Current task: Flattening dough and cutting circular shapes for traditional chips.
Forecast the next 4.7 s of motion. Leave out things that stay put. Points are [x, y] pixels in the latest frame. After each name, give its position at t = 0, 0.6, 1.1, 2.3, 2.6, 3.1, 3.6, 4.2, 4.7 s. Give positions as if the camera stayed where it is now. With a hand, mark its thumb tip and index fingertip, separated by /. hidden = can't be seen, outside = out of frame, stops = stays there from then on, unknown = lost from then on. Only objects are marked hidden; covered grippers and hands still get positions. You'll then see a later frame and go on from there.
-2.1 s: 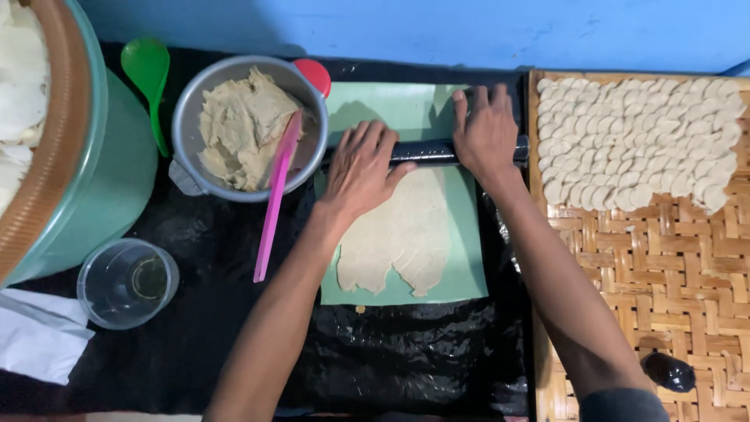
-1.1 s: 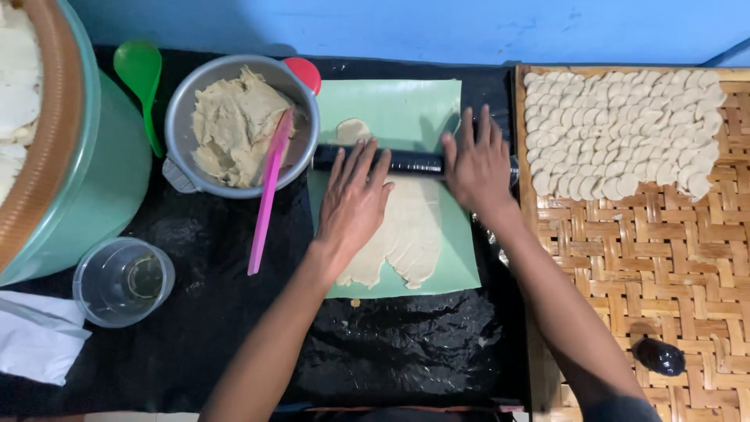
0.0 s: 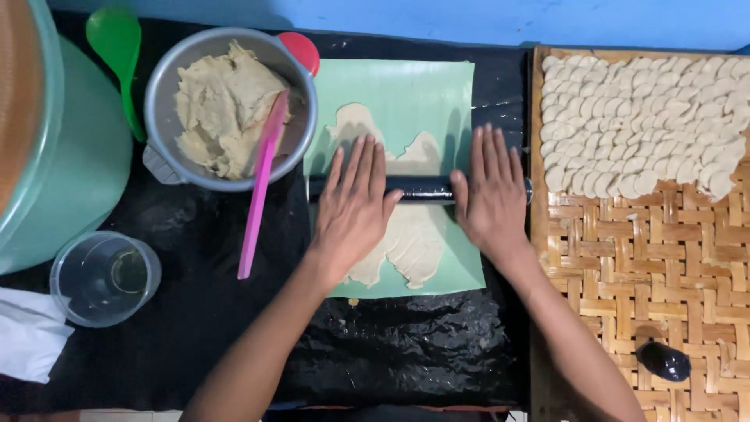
black rolling pin: [420, 189] [422, 200] [425, 227] [425, 249] [423, 272] [421, 294] [418, 272] [418, 264] [422, 294]
left hand: [401, 194]/[377, 145] [400, 158]/[374, 114] [403, 237]/[379, 186] [399, 210]/[376, 171] [403, 288]/[391, 244] [379, 311]/[387, 280] [403, 280]/[377, 228] [398, 264]/[382, 208] [358, 310]/[364, 281]
right hand: [457, 171]/[482, 132] [459, 146]/[482, 114] [461, 220]/[487, 177] [463, 221]/[474, 188] [451, 283]/[471, 238] [454, 312]/[469, 270] [442, 278]/[468, 226] [449, 259]/[468, 214] [462, 312]/[471, 281]

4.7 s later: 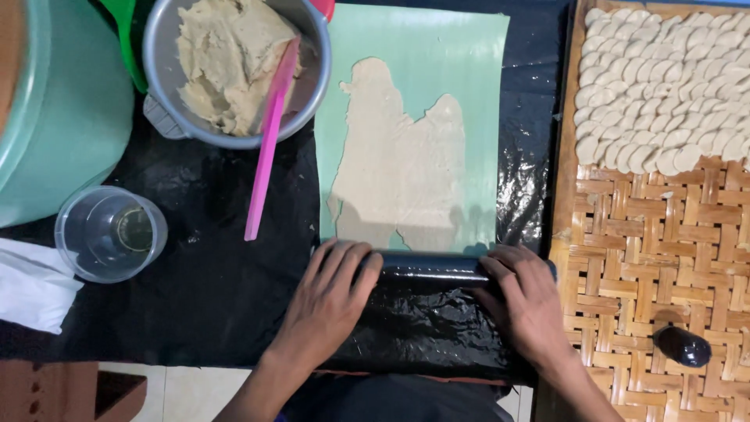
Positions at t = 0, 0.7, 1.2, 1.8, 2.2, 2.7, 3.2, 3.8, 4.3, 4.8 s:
black rolling pin: [434, 268] [439, 201] [447, 216] [443, 215] [443, 215] [443, 215] [443, 215] [433, 215] stops
pink spatula: [270, 136] [270, 136] [270, 136] [219, 122] [236, 89] [246, 110] [212, 128] [349, 158] [361, 148] [356, 151]
left hand: [365, 284]/[372, 254] [401, 183]/[380, 128] [401, 232]/[401, 193] [227, 119]/[220, 107] [252, 76]/[236, 67] [276, 93]/[269, 94] [238, 101]/[239, 106] [353, 164]/[361, 138] [354, 177]/[383, 128] [363, 151]/[376, 116]
right hand: [476, 289]/[487, 257] [481, 191]/[501, 143] [481, 225]/[499, 175] [333, 123]/[350, 82] [300, 101]/[332, 45] [301, 106]/[333, 48] [309, 122]/[328, 55] [497, 196]/[513, 160] [508, 204]/[520, 172] [492, 208]/[508, 176]

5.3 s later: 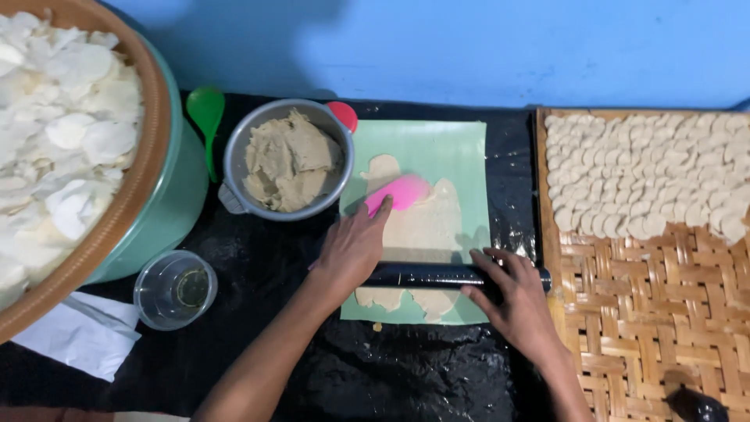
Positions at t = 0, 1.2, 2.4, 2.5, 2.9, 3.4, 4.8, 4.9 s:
black rolling pin: [439, 277] [424, 255] [426, 269] [428, 269] [429, 252] [431, 282] [427, 254] [426, 244]
pink spatula: [367, 218] [279, 191] stops
left hand: [369, 232]/[385, 194] [387, 284]/[381, 249] [387, 283]/[390, 254] [390, 285]/[390, 252] [412, 238]/[391, 198] [406, 300]/[392, 255] [417, 234]/[398, 192] [419, 212]/[399, 171]
right hand: [465, 291]/[475, 253] [450, 192]/[454, 168] [458, 274]/[460, 236] [461, 272]/[465, 233] [462, 230]/[468, 192] [465, 289]/[486, 246] [459, 228]/[471, 192] [461, 207]/[474, 172]

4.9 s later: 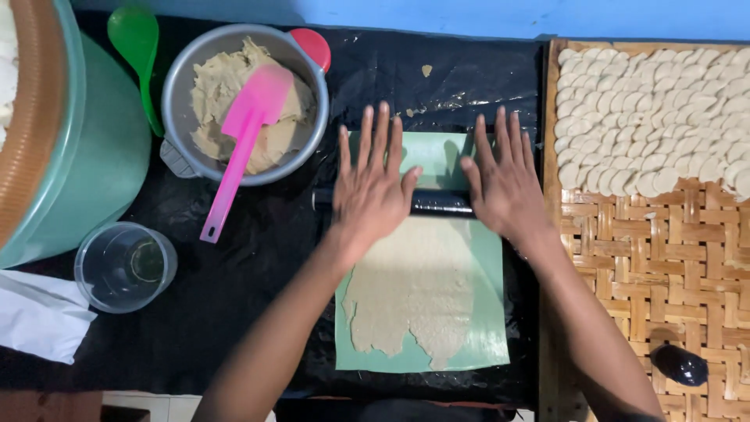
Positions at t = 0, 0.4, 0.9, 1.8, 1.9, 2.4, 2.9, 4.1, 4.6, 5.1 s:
black rolling pin: [424, 203] [424, 216] [426, 206] [433, 149] [431, 147] [438, 186] [433, 195] [394, 248] [326, 196] [315, 199]
light green mat: [418, 250] [418, 250] [418, 250] [418, 250] [418, 250] [418, 250] [418, 250] [432, 240] [455, 214] [453, 236]
flattened dough sheet: [410, 270] [410, 270] [410, 270] [410, 270] [410, 270] [410, 270] [410, 270] [428, 255] [449, 225] [446, 247]
small black round cutter: [680, 365] [680, 365] [680, 365] [680, 365] [680, 365] [680, 365] [680, 365] [680, 365] [680, 365] [675, 348]
left hand: [417, 167]/[394, 117] [417, 218]/[396, 169] [415, 200]/[394, 154] [430, 169]/[422, 119] [429, 150]/[414, 99] [417, 221]/[411, 172] [428, 192]/[407, 143] [372, 290]/[364, 263] [332, 226]/[306, 213] [373, 202]/[348, 169]
right hand: [466, 161]/[482, 118] [464, 190]/[484, 149] [445, 205]/[468, 157] [481, 81]/[486, 76] [473, 91]/[480, 76] [468, 186]/[493, 142] [480, 181]/[496, 140] [492, 145]/[481, 129] [518, 112]/[502, 97] [628, 275]/[676, 245]

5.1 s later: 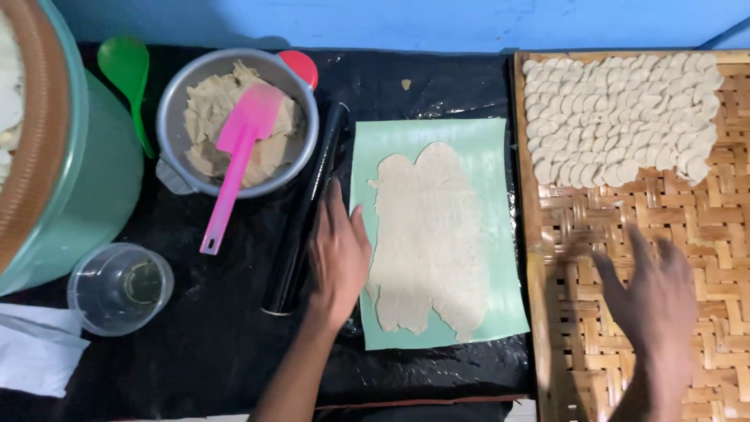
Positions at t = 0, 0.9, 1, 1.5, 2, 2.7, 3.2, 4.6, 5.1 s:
light green mat: [436, 231] [436, 231] [436, 231] [442, 242] [422, 254] stops
flattened dough sheet: [430, 241] [430, 241] [430, 241] [435, 252] [413, 268] [412, 262] stops
small black round cutter: [676, 327] [673, 293] [681, 287] [482, 205] [364, 198] [360, 199] [376, 195] [404, 192] [418, 194]
left hand: [360, 207]/[334, 178] [366, 175]/[364, 176] [371, 174]/[370, 169] [361, 169]/[362, 172] [357, 169]/[354, 174] stops
right hand: [597, 259]/[634, 228] [599, 293]/[645, 284] [598, 289]/[638, 276] [445, 216]/[473, 200] [393, 216]/[409, 181] [378, 216]/[395, 192] [374, 213]/[393, 195] [404, 201]/[432, 194] [410, 207]/[431, 189]

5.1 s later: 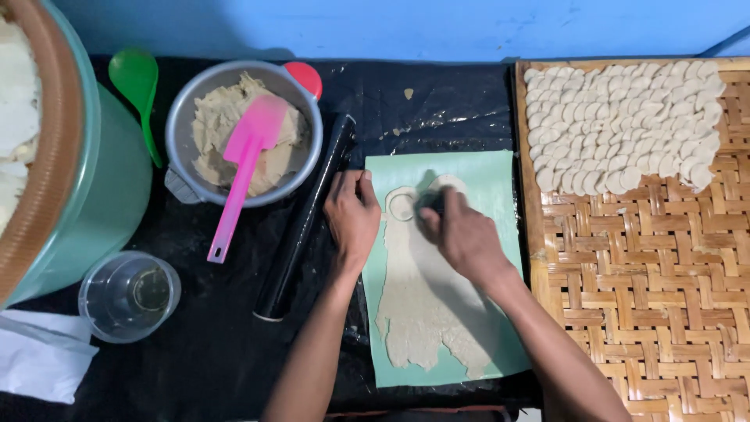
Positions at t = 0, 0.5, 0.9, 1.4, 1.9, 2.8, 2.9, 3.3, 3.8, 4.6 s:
small black round cutter: [438, 204] [461, 190] [449, 191] [454, 189] [472, 205] [396, 217] [395, 216] [445, 209] [424, 219] [423, 216]
right hand: [421, 215]/[442, 197] [443, 200]/[469, 176] [438, 191]/[465, 181] [441, 190]/[466, 179] [463, 208]/[487, 192] [381, 229]/[401, 212] [384, 224]/[409, 211] [433, 215]/[454, 198] [409, 231]/[434, 205] [408, 229]/[430, 212]

